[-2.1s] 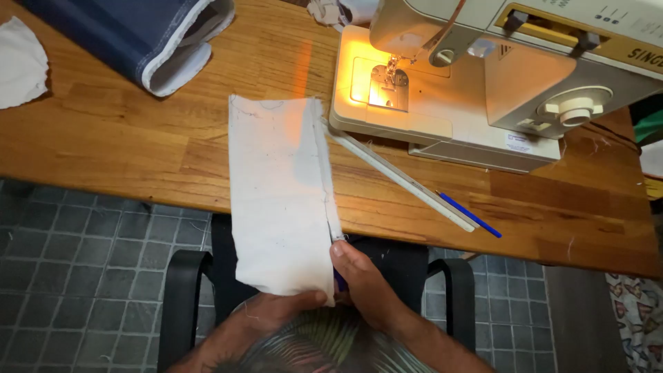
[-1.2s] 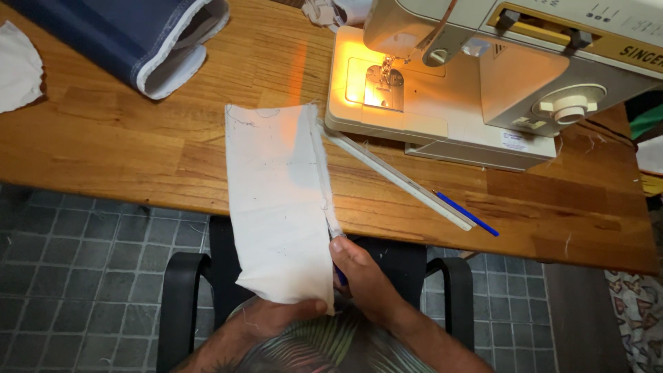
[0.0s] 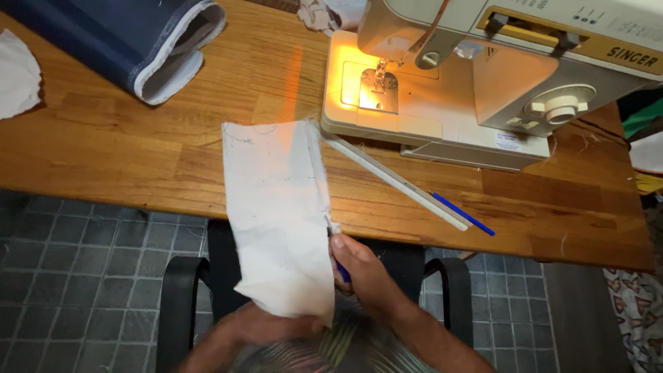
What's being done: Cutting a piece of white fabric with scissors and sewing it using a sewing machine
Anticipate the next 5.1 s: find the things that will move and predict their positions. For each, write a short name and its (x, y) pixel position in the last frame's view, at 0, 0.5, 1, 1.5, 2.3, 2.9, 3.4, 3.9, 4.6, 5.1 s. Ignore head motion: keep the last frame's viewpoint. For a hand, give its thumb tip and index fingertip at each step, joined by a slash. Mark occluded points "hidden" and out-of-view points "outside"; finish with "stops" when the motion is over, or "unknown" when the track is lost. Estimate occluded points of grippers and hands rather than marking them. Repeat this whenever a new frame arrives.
white fabric piece: (278, 218) (285, 195) (284, 210) (281, 210) (271, 209) (273, 210) (276, 212) (275, 209) (278, 212) (282, 217)
left hand: (317, 331)/(327, 291) (279, 239)/(285, 217) (321, 246)/(299, 213) (329, 243)/(306, 215) (326, 238)/(295, 208) (327, 244)/(302, 214) (327, 248)/(305, 221) (323, 236)/(296, 210) (323, 240)/(303, 217) (326, 245)/(310, 224)
right hand: (333, 238)/(336, 265) (349, 243)/(338, 263) (345, 259)/(341, 280) (342, 256)/(338, 275) (338, 256)/(336, 271) (338, 252)/(334, 270) (340, 252)/(340, 269) (336, 251)/(336, 272) (339, 245)/(344, 270) (343, 241)/(345, 266)

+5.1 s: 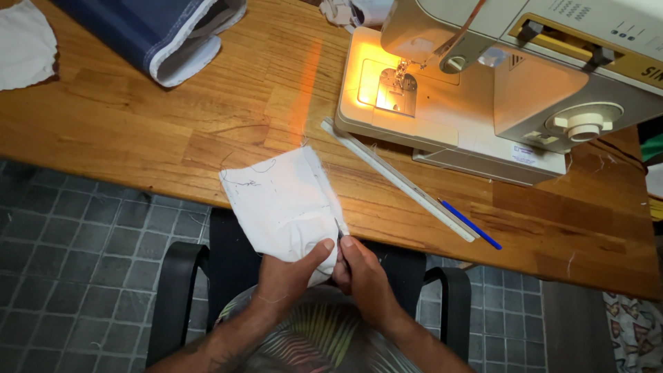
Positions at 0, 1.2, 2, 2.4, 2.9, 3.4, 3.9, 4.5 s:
white fabric piece: (286, 210) (283, 208) (286, 209) (287, 211) (290, 215) (292, 219) (296, 222) (306, 225)
left hand: (328, 242)/(314, 220) (327, 241)/(312, 216) (328, 246)/(312, 220) (326, 248)/(311, 221) (328, 252)/(317, 224) (329, 259)/(323, 231) (327, 264)/(319, 232) (308, 263)/(310, 231)
right hand: (345, 239)/(345, 265) (342, 240)/(344, 265) (345, 238)/(346, 264) (346, 238)/(348, 266) (347, 238)/(349, 265) (350, 237)/(349, 266) (352, 238)/(349, 263) (354, 251)/(354, 278)

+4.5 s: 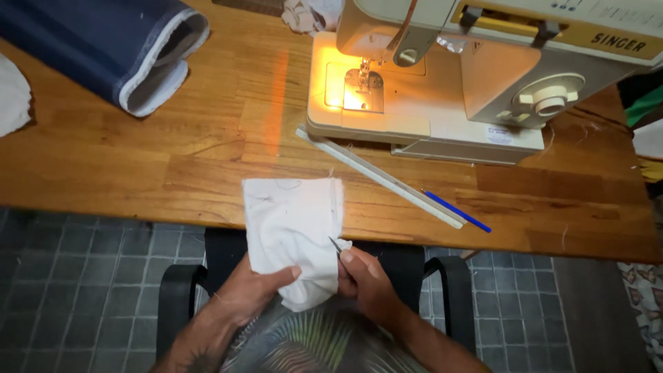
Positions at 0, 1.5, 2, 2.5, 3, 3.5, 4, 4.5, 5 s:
white fabric piece: (295, 234) (297, 225) (292, 224) (296, 223) (300, 225) (301, 225) (305, 229) (302, 229) (304, 222)
blue thread snips: (340, 255) (341, 252) (340, 254) (341, 253) (344, 254) (344, 253) (347, 252) (357, 248) (348, 244)
thin white fabric strip: hidden hidden hidden hidden hidden hidden hidden (366, 238) (355, 230)
left hand: (300, 271)/(300, 239) (328, 242)/(312, 225) (324, 240)/(302, 218) (326, 239)/(309, 223) (328, 244)/(313, 223) (329, 244)/(313, 224) (331, 252)/(316, 227) (324, 278)/(318, 228) (325, 230)/(318, 218)
right hand: (344, 254)/(348, 280) (345, 246)/(339, 265) (342, 247)/(328, 260) (345, 248)/(333, 262) (348, 246)/(348, 272) (349, 244)/(352, 277) (350, 243)/(353, 273) (359, 244)/(365, 264) (351, 235)/(355, 266)

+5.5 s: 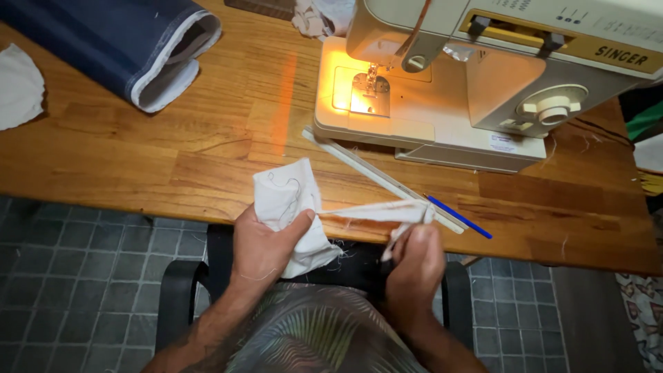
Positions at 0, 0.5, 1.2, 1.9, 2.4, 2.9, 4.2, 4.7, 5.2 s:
white fabric piece: (291, 207) (282, 200) (289, 208) (294, 211) (299, 215) (300, 217) stops
blue thread snips: (402, 247) (414, 212) (329, 232) (335, 230) (340, 228) (338, 229) (340, 230) stops
thin white fabric strip: (385, 212) (361, 204) (374, 203) stops
left hand: (310, 213)/(296, 198) (307, 207)/(284, 197) (313, 213)/(302, 201) (319, 217)/(309, 204) (327, 223)/(319, 211) (324, 222)/(317, 208) (326, 218)/(320, 212) stops
right hand: (423, 229)/(402, 249) (404, 201)/(414, 224) (331, 229)/(339, 250) (336, 226)/(340, 252) (341, 223)/(345, 251) (342, 227)/(345, 255) stops

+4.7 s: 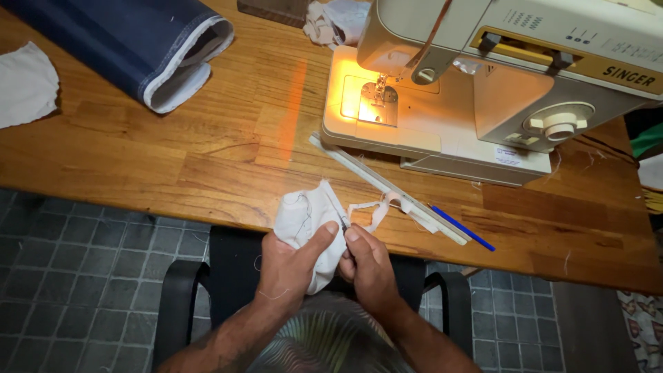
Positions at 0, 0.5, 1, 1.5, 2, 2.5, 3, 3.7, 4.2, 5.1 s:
left hand: (332, 226)/(325, 220) (331, 225)/(325, 222) (331, 225)/(329, 220) (322, 217)/(320, 209) (333, 230)/(330, 231) (321, 222)/(310, 220) (322, 219)/(312, 217) (329, 225)/(315, 228) (331, 222)/(319, 228) (332, 227)/(325, 226)

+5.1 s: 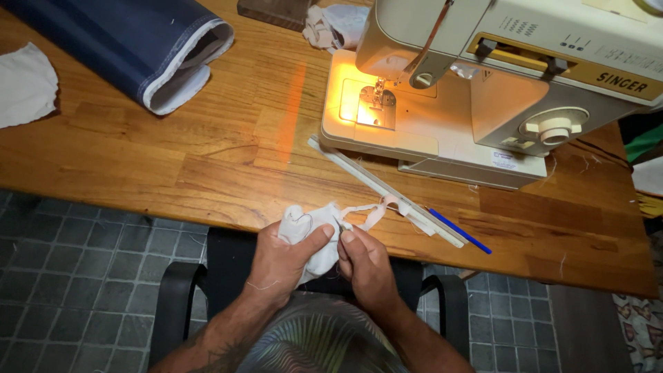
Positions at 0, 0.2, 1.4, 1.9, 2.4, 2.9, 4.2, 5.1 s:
white fabric piece: (312, 234) (312, 235) (313, 235) (314, 236) (315, 238) (307, 235) (275, 160) (336, 172)
blue thread snips: (343, 236) (341, 235) (341, 238) (343, 235) (345, 233) (374, 210) (229, 94) (229, 94)
thin white fabric strip: (376, 212) (376, 212) (376, 212) (376, 212) (376, 212) (347, 225) (234, 99) (234, 99)
left hand: (330, 229)/(323, 228) (329, 229)/(323, 230) (334, 232)/(341, 215) (332, 233)/(332, 225) (333, 234)/(331, 227) (326, 208)/(327, 209) (276, 141)/(303, 136) (315, 100)/(310, 100)
right hand: (345, 232)/(350, 258) (345, 234)/(348, 259) (346, 234)/(348, 262) (348, 232)/(348, 260) (349, 229)/(353, 258) (359, 210)/(370, 213) (297, 159)/(279, 129) (376, 116)/(390, 116)

